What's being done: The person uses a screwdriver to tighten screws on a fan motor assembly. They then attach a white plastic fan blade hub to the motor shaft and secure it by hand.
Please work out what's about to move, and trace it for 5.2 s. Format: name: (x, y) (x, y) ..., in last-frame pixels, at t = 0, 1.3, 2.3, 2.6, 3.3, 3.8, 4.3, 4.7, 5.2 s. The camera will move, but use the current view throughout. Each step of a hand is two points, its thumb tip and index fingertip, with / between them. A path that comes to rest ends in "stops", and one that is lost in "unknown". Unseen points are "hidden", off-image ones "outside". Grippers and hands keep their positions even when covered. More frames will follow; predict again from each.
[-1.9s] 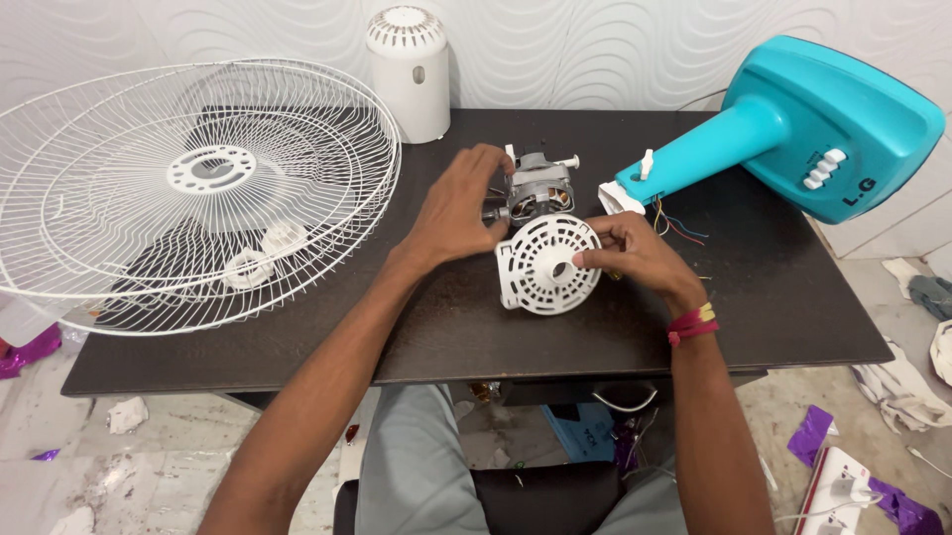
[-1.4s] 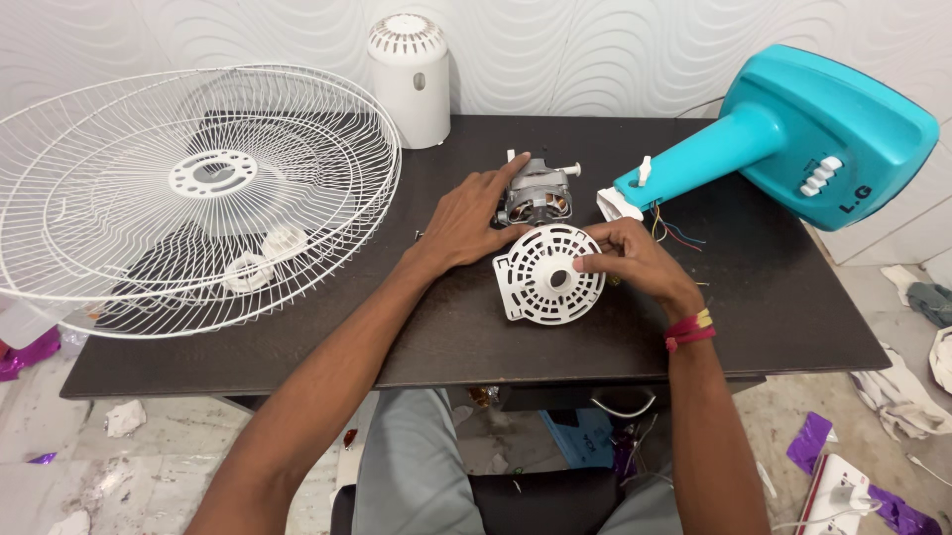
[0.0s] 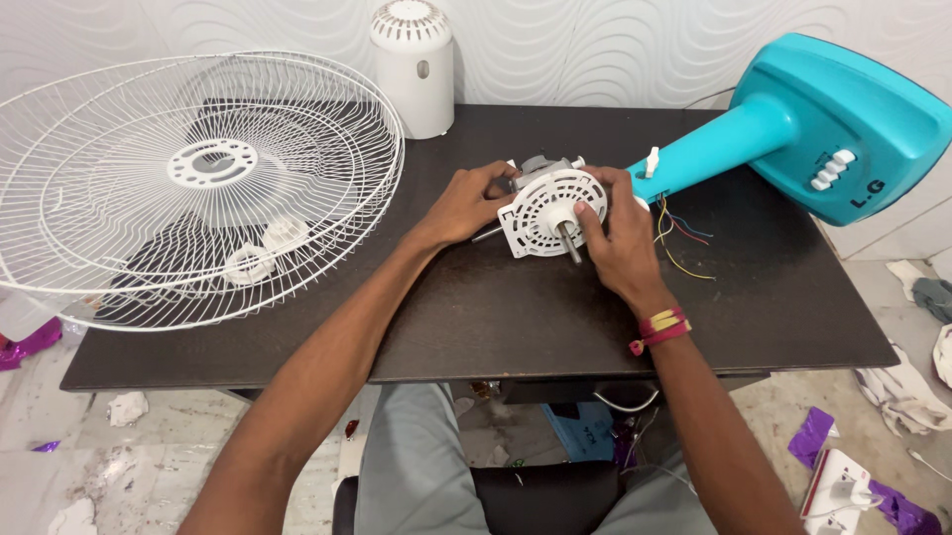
white round slotted plastic motor cover: (555, 213) (548, 197) (540, 157) (521, 152) (506, 171) (503, 169) (542, 150) (544, 150) (529, 182)
grey metal fan motor: (537, 174) (544, 193) (539, 166) (521, 156) (495, 169) (495, 170) (543, 139) (546, 139) (527, 189)
left hand: (519, 197)/(515, 182) (532, 207)/(515, 188) (522, 177)/(538, 189) (520, 183)/(536, 181) (515, 186)/(543, 190) (521, 192)/(539, 185) (538, 194)/(563, 204) (537, 198)/(541, 200) (505, 162)/(526, 168)
right hand: (578, 202)/(592, 174) (568, 213)/(581, 178) (544, 188)/(568, 148) (537, 177)/(555, 120) (524, 172)/(526, 132) (527, 168)/(528, 135) (568, 149)/(554, 140) (570, 147)/(562, 144) (545, 187)/(535, 138)

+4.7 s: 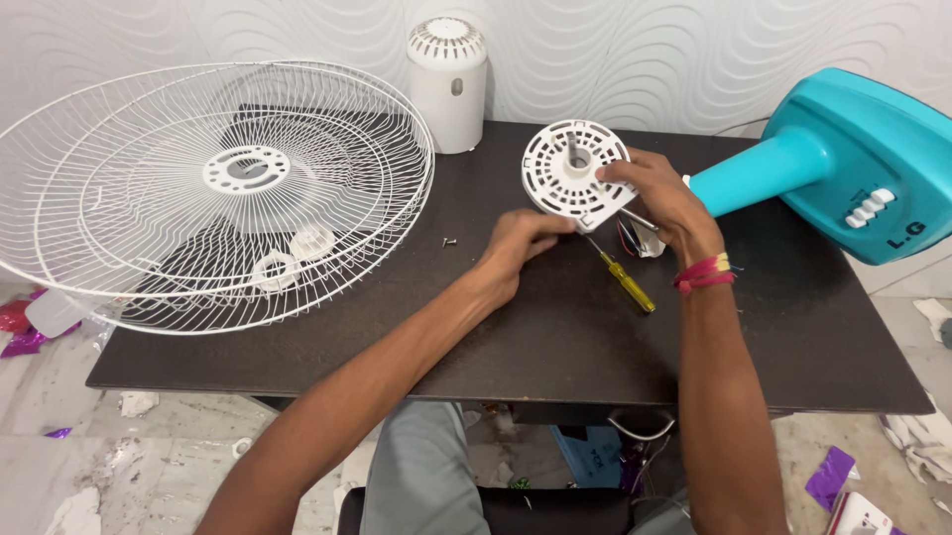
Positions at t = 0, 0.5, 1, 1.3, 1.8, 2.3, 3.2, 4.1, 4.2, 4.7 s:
white round slotted plastic motor cover: (576, 174) (559, 205) (558, 191) (551, 188) stops
grey metal fan motor: (579, 163) (558, 213) (556, 197) (548, 194) stops
left hand: (567, 222)/(569, 223) (536, 185)/(556, 191) (537, 188)/(550, 198) (528, 184)/(543, 190) (527, 186)/(538, 190) (528, 181)/(536, 190) (529, 182)/(534, 199) (528, 183)/(533, 200) (529, 182)/(533, 198) (527, 177)/(526, 195)
right hand: (603, 172)/(594, 168) (577, 212)/(568, 162) (583, 181)/(597, 155) (571, 213)/(584, 163) (571, 195)/(586, 161) (568, 209)/(581, 156) (577, 210)/(582, 143) (568, 243)/(578, 143) (560, 257)/(579, 130) (559, 216)/(564, 137)

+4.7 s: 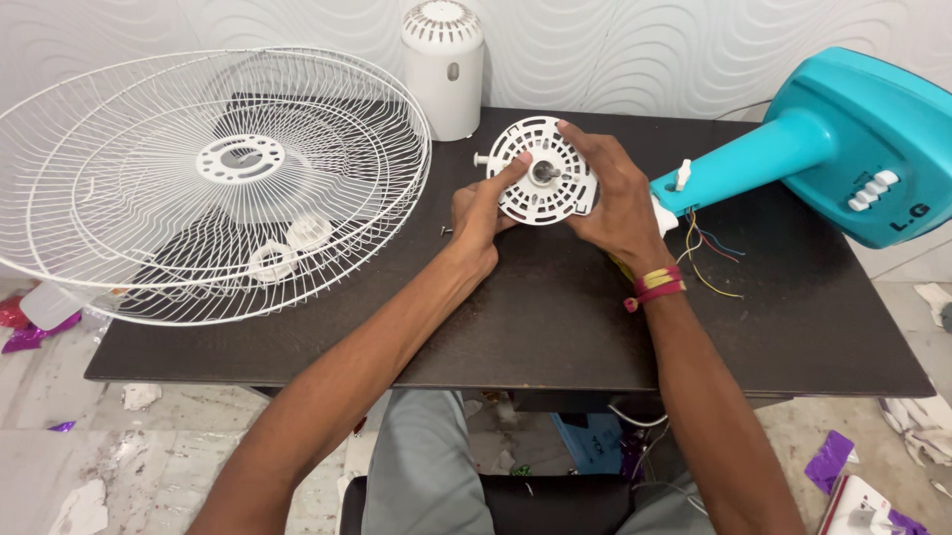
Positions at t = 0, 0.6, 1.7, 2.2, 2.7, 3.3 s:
left hand: (523, 163)/(523, 182) (523, 170)/(524, 170) (517, 152)/(528, 176) (533, 181)/(526, 174) stops
right hand: (555, 203)/(560, 121) (562, 199)/(563, 120) (544, 234)/(573, 113) stops

